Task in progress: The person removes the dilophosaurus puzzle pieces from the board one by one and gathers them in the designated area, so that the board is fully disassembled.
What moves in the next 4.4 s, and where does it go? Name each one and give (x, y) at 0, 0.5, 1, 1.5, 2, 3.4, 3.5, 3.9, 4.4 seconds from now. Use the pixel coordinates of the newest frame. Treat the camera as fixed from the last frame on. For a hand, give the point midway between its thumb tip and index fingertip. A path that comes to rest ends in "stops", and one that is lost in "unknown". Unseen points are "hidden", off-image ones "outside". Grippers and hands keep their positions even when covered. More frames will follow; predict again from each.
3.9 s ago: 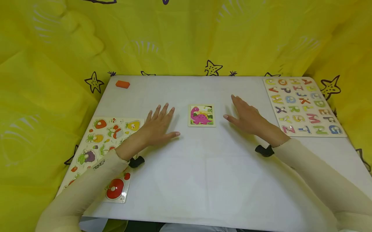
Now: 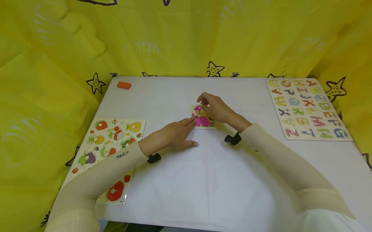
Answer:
puzzle piece with pink dinosaur head: (198, 108) (220, 107) (227, 109) stops
right hand: (202, 105) (224, 102) (232, 105) (232, 105) (230, 105) (205, 110) stops

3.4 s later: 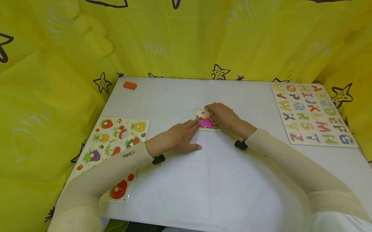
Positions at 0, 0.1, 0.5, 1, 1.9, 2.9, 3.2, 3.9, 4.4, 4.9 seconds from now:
white puzzle piece with pink tab: (205, 113) (205, 113) (205, 113) (205, 113) (205, 113) (206, 112) (206, 111) (207, 110) (212, 108) (241, 105)
right hand: (210, 112) (210, 112) (210, 113) (209, 113) (209, 112) (209, 113) (209, 113) (210, 111) (217, 106) (246, 102)

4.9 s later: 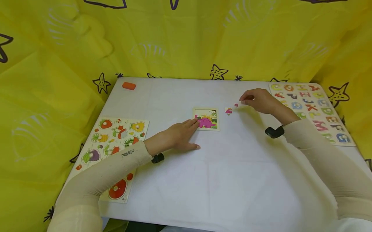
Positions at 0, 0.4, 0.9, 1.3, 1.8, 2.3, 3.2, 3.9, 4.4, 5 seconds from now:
white puzzle piece with pink tab: (239, 104) (244, 111) stops
corner puzzle piece with green leaves: (213, 113) (213, 113) (213, 113) (213, 113) (213, 113) (213, 113) (214, 113) (213, 112) (214, 109) (246, 105)
right hand: (244, 102) (250, 108) (248, 108) (246, 106) (223, 108) (214, 113) (215, 113) (213, 114) (214, 110) (250, 104)

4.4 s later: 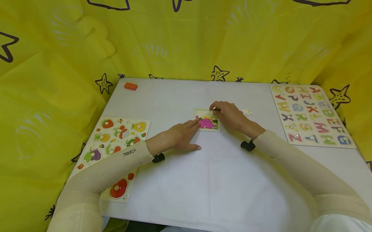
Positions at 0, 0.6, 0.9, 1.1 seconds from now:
corner puzzle piece with green leaves: (215, 110) (247, 106) (258, 110) (259, 114)
right hand: (215, 111) (251, 105) (263, 106) (265, 109)

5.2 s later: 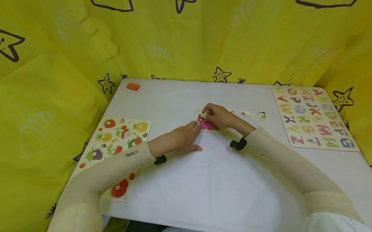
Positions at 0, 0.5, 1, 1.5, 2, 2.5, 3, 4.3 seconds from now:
puzzle piece with pink dinosaur neck: (203, 116) (212, 113) (233, 119) (233, 122) stops
right hand: (207, 115) (217, 112) (239, 117) (237, 120) (231, 118) (212, 119) stops

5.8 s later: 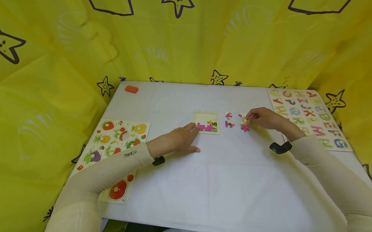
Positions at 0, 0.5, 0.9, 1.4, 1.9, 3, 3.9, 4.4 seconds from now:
right hand: (250, 121) (250, 123) (248, 122) (225, 121) (217, 123) stops

